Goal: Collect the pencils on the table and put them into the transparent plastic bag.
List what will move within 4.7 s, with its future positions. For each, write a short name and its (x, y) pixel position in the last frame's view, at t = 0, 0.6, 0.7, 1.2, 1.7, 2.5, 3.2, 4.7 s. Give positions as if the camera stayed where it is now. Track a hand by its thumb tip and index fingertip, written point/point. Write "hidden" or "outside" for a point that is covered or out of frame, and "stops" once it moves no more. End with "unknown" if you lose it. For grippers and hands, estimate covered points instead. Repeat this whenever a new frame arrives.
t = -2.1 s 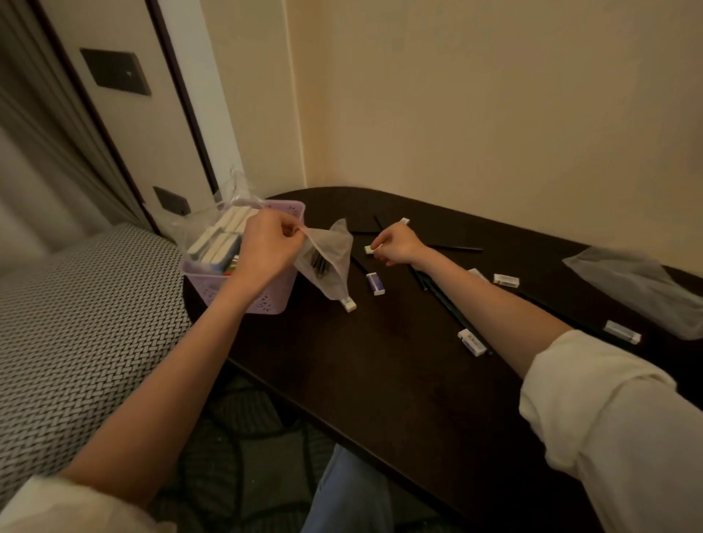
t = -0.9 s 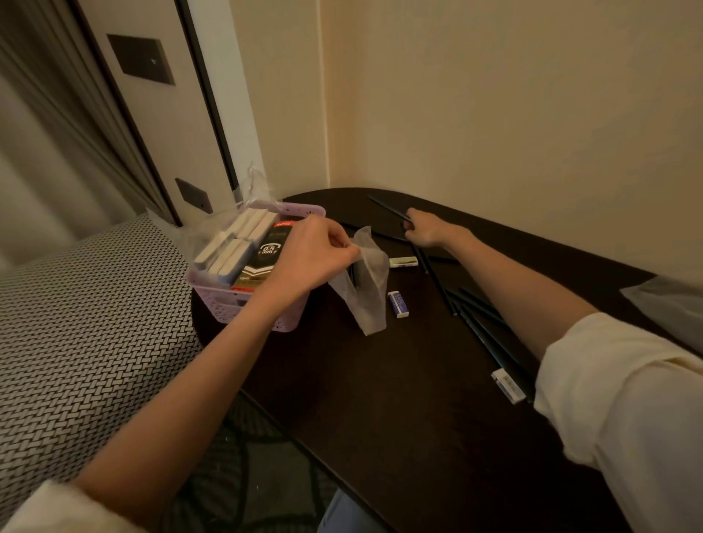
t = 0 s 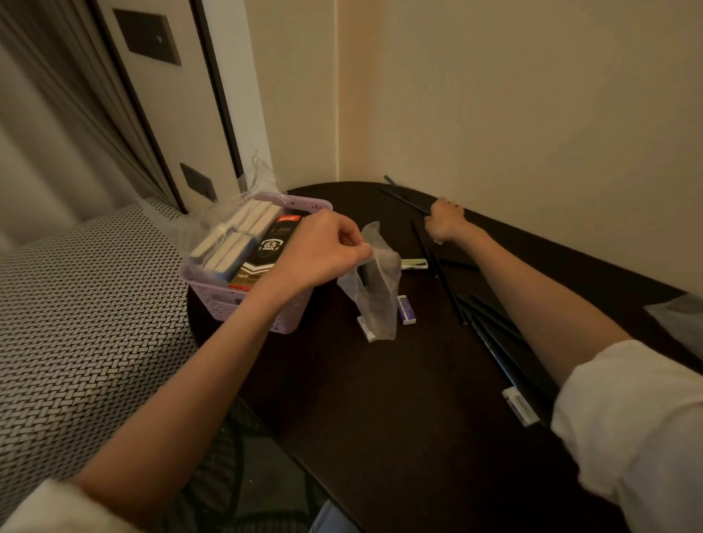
transparent plastic bag: (373, 282) (374, 288) (372, 289) (368, 284) (367, 283) (380, 309) (403, 311) (402, 301)
bunch of dark blue pencils: (420, 208) (462, 249) (454, 256) (440, 239) (432, 219) (451, 229) (517, 410) (462, 367)
left hand: (367, 247)/(368, 252) (367, 255)/(370, 254) (366, 257)/(368, 255) (362, 247)/(360, 246) (361, 245)/(359, 245) (393, 288)/(389, 262) (441, 313)/(426, 284) (427, 288)/(426, 281)
right hand: (429, 216)/(440, 208) (448, 268)/(460, 267) (446, 281)/(459, 273) (438, 248)/(451, 254) (433, 228)/(432, 232) (441, 240)/(443, 253) (504, 417)/(499, 434) (458, 373)/(450, 369)

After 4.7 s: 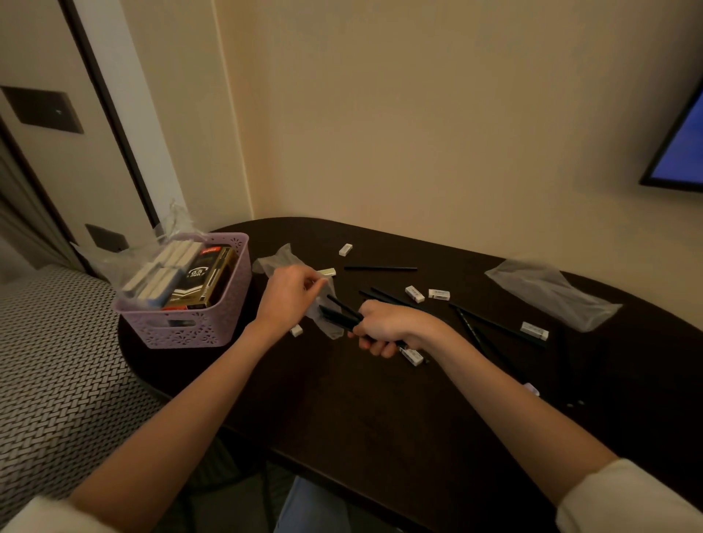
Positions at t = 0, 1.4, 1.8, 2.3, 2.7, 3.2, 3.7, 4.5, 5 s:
transparent plastic bag: (310, 291) (322, 279) (326, 299) (317, 299) (320, 303) (319, 307) (320, 307) (322, 308) (324, 312)
bunch of dark blue pencils: (384, 298) (384, 298) (384, 298) (384, 298) (384, 298) (406, 297) (406, 277) (402, 298) (412, 288)
left hand: (325, 277)/(325, 273) (317, 246)/(316, 241) (334, 270)/(334, 268) (321, 275)/(323, 275) (326, 279)/(328, 279) (326, 285)/(327, 283) (326, 281)/(328, 280) (329, 281)/(332, 281) (334, 285)/(335, 284)
right hand: (355, 330)/(350, 330) (385, 247)/(374, 249) (395, 285)/(389, 263) (389, 270)/(387, 267) (401, 262)/(397, 242) (405, 299)/(412, 299) (413, 287)/(416, 274) (403, 307)/(407, 305) (405, 292)/(418, 306)

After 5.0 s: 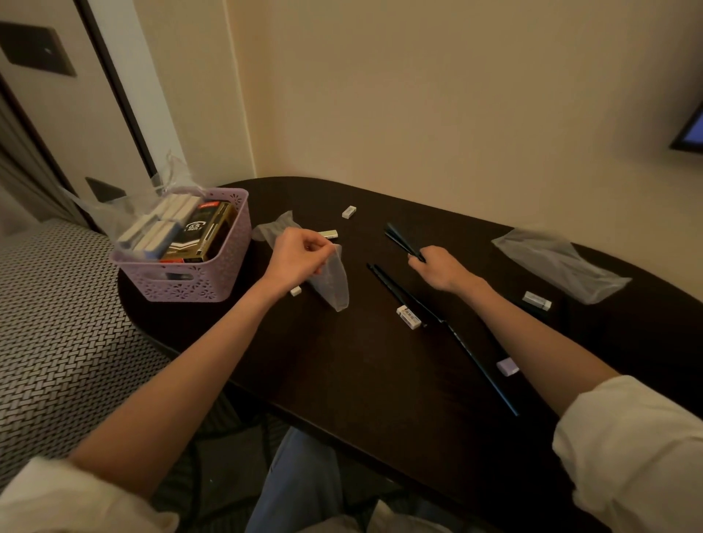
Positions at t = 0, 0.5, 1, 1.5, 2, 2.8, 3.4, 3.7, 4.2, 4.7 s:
transparent plastic bag: (323, 271) (326, 273) (322, 272) (320, 272) (319, 274) (314, 265) (313, 262) (302, 236) (302, 219) (330, 267)
bunch of dark blue pencils: (414, 252) (413, 271) (405, 270) (399, 260) (396, 242) (381, 337) (343, 277) (325, 237) hidden hidden
left hand: (333, 244)/(335, 243) (336, 247)/(339, 248) (328, 245)/(329, 244) (326, 246)/(328, 245) (335, 262)/(332, 254) (323, 278)/(320, 265) (310, 248)/(312, 243) (300, 213)/(304, 209) (294, 186)/(296, 186) (349, 256)/(352, 254)
right hand: (407, 256)/(420, 271) (405, 286)/(412, 288) (398, 287)/(408, 289) (383, 273)/(398, 274) (385, 251)/(396, 253) (359, 332)/(370, 347) (325, 276)/(323, 272) (307, 232)/(304, 230) (313, 186)/(311, 190) (450, 273)/(446, 273)

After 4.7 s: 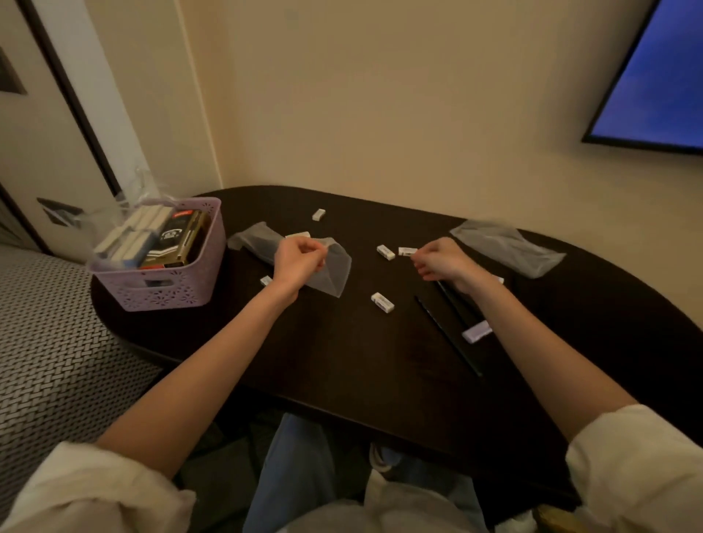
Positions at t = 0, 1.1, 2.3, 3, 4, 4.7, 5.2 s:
transparent plastic bag: (308, 260) (298, 257) (298, 257) (300, 255) (291, 255) (297, 258) (270, 224)
bunch of dark blue pencils: (453, 308) (435, 285) (443, 265) (446, 267) (379, 293) (325, 250) (289, 206)
left hand: (324, 249)/(327, 246) (330, 266)/(331, 262) (328, 264)/(330, 260) (328, 253)/(330, 248) (320, 259)/(322, 253) (286, 232)/(292, 229) (262, 186)/(267, 184)
right hand: (415, 258)/(412, 259) (435, 295)/(441, 294) (442, 276)/(447, 275) (445, 282)/(453, 275) (355, 297)/(364, 302) (314, 250)/(300, 251) (281, 203)/(272, 199)

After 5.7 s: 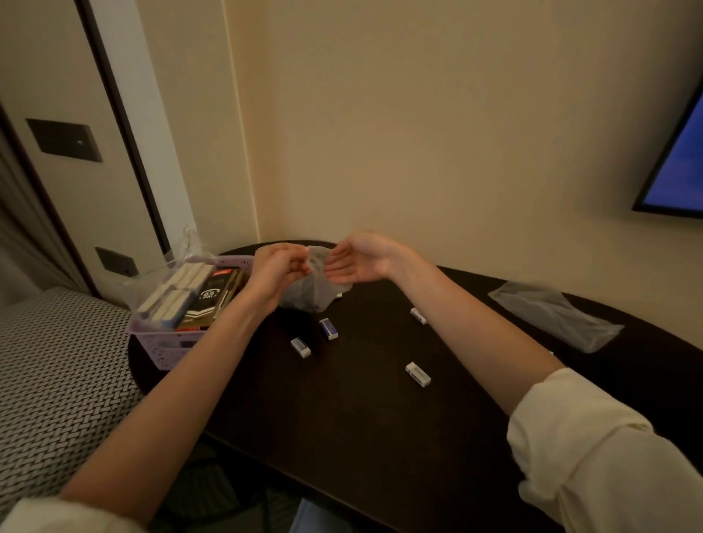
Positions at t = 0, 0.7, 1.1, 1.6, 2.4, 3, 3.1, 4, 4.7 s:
transparent plastic bag: (311, 286) (326, 322) (328, 324) (328, 324) (328, 324) (328, 324) (326, 323) (320, 310) (317, 286)
bunch of dark blue pencils: hidden (583, 393) (583, 393) (583, 393) (573, 380) (471, 354) (459, 362) (371, 320) (333, 285)
left hand: (306, 255)/(311, 253) (394, 351)/(384, 339) (468, 389)/(465, 378) (493, 377)/(492, 367) (455, 348)/(457, 334) (382, 336)/(367, 303) (375, 340)/(355, 313) (334, 312)/(335, 307) (305, 263)/(307, 258)
right hand: (333, 258)/(326, 265) (492, 356)/(476, 347) (597, 427)/(604, 407) (628, 417)/(639, 411) (557, 378)/(582, 378) (448, 340)/(450, 354) (433, 348)/(433, 359) (358, 314)/(348, 311) (318, 284)/(306, 278)

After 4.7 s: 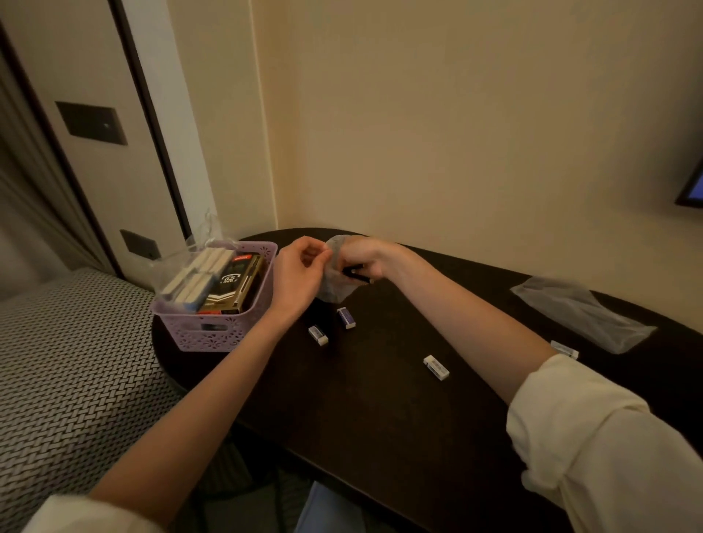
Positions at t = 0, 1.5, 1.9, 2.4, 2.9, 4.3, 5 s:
transparent plastic bag: (336, 275) (365, 259) (386, 294) stops
left hand: (326, 251)/(328, 246) (340, 157)/(340, 158) (360, 210)/(360, 205) (375, 241)/(370, 217) (364, 226)/(358, 216) (371, 279)/(376, 269) (353, 222)/(350, 218)
right hand: (339, 273)/(327, 266) (404, 158)/(392, 166) (426, 213)/(416, 220) (424, 201)/(424, 207) (407, 240)/(397, 233) (400, 301)/(394, 300) (420, 234)/(429, 221)

